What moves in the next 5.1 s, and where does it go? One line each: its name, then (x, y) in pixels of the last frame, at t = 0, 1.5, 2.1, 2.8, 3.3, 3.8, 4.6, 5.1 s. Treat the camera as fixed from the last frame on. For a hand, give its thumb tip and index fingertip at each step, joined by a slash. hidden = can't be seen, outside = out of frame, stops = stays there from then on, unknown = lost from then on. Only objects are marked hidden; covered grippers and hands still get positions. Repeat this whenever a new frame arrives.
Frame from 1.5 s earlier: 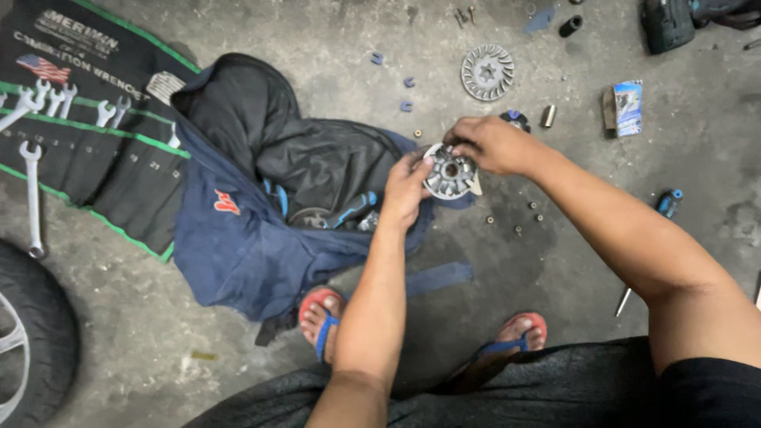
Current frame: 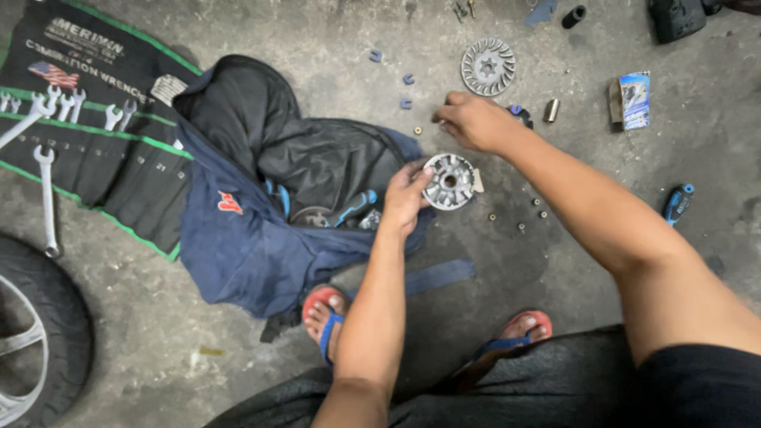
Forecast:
silver variator pulley: (449, 182) (476, 152) (471, 158) (448, 175) (450, 180) (456, 175) (450, 175) (443, 171)
small brass roller weight: (417, 130) (417, 130) (417, 130) (417, 130) (417, 130) (417, 130) (417, 130) (486, 121)
left hand: (430, 169)/(432, 161) (462, 144)/(464, 129) (447, 150)/(449, 138) (426, 168)/(429, 159) (428, 174)/(431, 165) (433, 169)/(437, 157) (427, 171)/(430, 160) (418, 167)/(421, 154)
right hand: (447, 132)/(438, 120) (482, 168)/(478, 146) (554, 95)/(560, 77) (515, 129)/(511, 116) (475, 131)/(469, 121) (475, 173)/(470, 158) (511, 130)/(505, 115) (498, 133)/(493, 122)

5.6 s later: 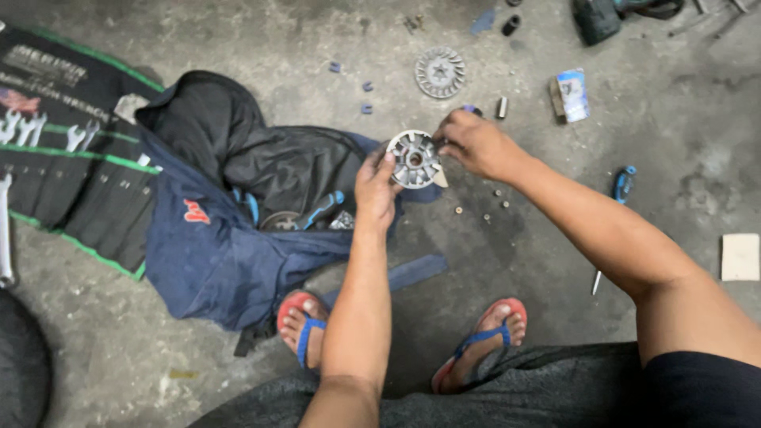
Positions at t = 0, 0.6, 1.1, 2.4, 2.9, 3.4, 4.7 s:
silver variator pulley: (414, 159) (426, 161) (419, 159) (396, 158) (410, 150) (423, 155) (391, 156)
left hand: (389, 154)/(393, 144) (402, 154)/(406, 143) (393, 154)/(396, 144) (370, 156)/(373, 144) (384, 149)/(386, 138) (404, 152)/(404, 138) (367, 156)/(367, 143)
right hand: (442, 155)/(439, 138) (451, 165)/(444, 141) (478, 146)/(483, 132) (424, 180)/(423, 166) (436, 174)/(431, 156) (429, 181)/(435, 169) (426, 168)/(427, 158)

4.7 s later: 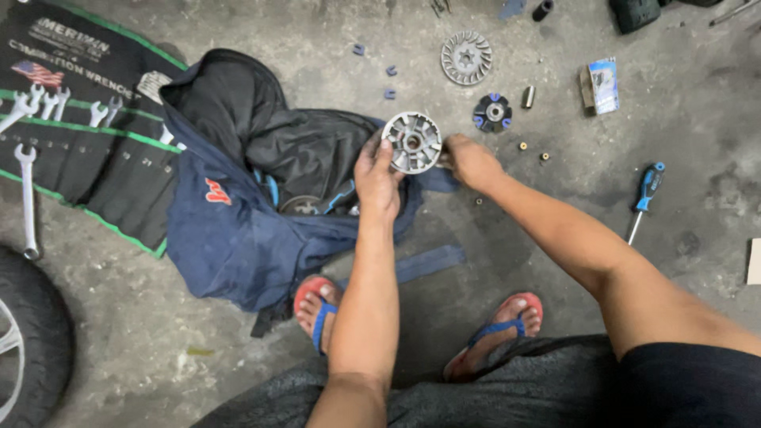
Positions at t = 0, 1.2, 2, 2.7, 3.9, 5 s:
silver variator pulley: (411, 143) (430, 125) (452, 123) (446, 139) (436, 124) (455, 113)
black ramp plate with blue sliders: (492, 113) (492, 113) (492, 113) (492, 113) (473, 94) (463, 111)
left hand: (387, 142)/(386, 129) (403, 124)/(404, 109) (424, 119)/(425, 102) (431, 142)/(421, 120) (416, 131)/(410, 109) (429, 118)/(430, 93)
right hand: (445, 158)/(447, 147) (463, 148)/(464, 132) (469, 138)/(493, 100) (510, 114)/(507, 109) (473, 130)/(496, 55) (464, 150)/(478, 70)

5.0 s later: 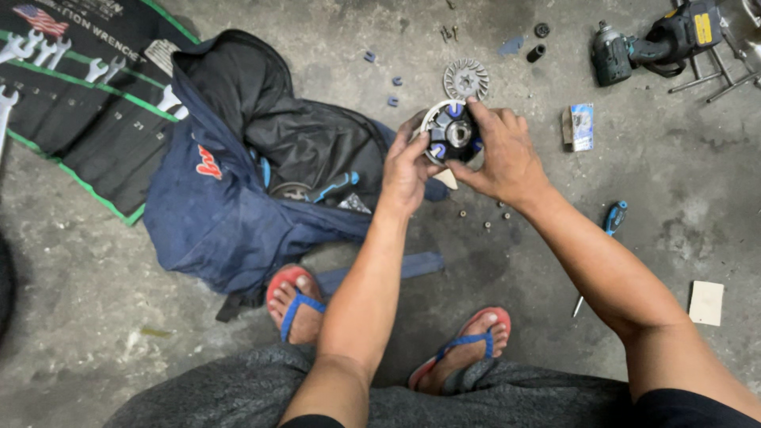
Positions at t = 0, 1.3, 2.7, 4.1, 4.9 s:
silver variator pulley: (447, 134) (447, 140) (449, 144) (448, 150) (444, 158)
black ramp plate with blue sliders: (455, 132) (448, 140) (450, 144) (450, 150) (445, 158)
left hand: (423, 134)/(427, 113) (439, 150)/(422, 121) (441, 150)/(424, 122) (438, 150)/(428, 129) (442, 156)/(429, 134)
right hand: (452, 168)/(474, 97) (464, 143)/(465, 123) (462, 145)/(467, 129) (464, 148)/(462, 136) (457, 156)/(456, 148)

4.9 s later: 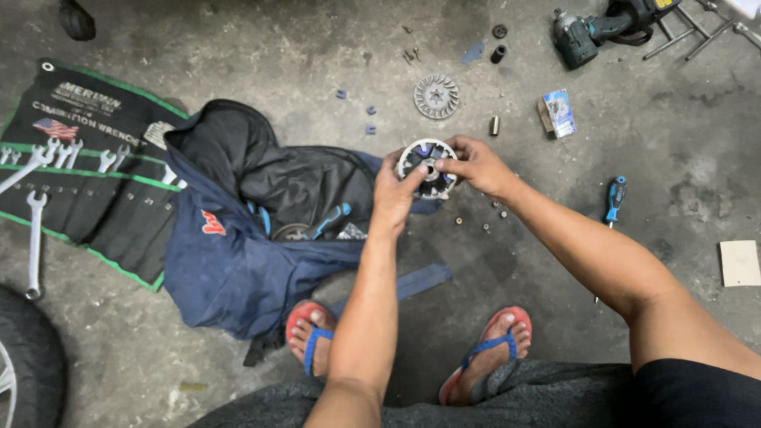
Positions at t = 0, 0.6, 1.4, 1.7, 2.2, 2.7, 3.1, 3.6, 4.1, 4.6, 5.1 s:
silver variator pulley: (427, 169) (434, 166) (460, 179) (403, 167) (404, 171) (413, 159) (416, 151) (430, 156) (444, 119) outside outside
black ramp plate with blue sliders: (428, 169) (436, 166) (461, 174) hidden hidden hidden hidden hidden hidden hidden hidden
metal sleeve bushing: (495, 125) (495, 125) (495, 125) (494, 131) (451, 115) (433, 161) (426, 159) (438, 164) (451, 129) (533, 66) outside
left hand: (424, 168)/(409, 149) (433, 168)/(415, 144) (441, 191)/(458, 154) (410, 175)/(403, 169) (408, 179)/(403, 175) (422, 172)/(403, 166) (424, 168)/(407, 157) (433, 171)/(423, 162) (451, 144)/(443, 123) outside (619, 2)/outside
right hand: (439, 164)/(438, 156) (446, 163)/(442, 147) (459, 149)/(449, 159) (491, 109)/(497, 114) (444, 122)/(454, 113) (435, 170)/(438, 157) (429, 176)/(438, 165) (433, 173)/(439, 111) (451, 142)/(452, 85) outside (690, 26)/outside

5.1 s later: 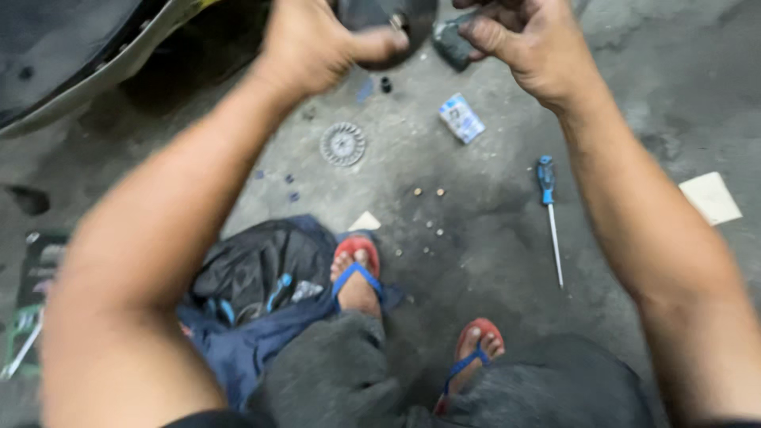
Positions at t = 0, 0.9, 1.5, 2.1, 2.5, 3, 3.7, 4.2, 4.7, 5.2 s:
silver variator pulley: (386, 24) (393, 59) outside outside hidden hidden hidden hidden hidden hidden
metal sleeve bushing: (397, 21) (395, 59) outside outside hidden hidden hidden hidden hidden hidden
left hand: (393, 45)/(371, 5) (397, 67)/(379, 67) outside outside outside outside outside outside outside outside
right hand: (468, 39)/(467, 2) (558, 76)/(566, 48) outside outside outside outside outside outside outside outside

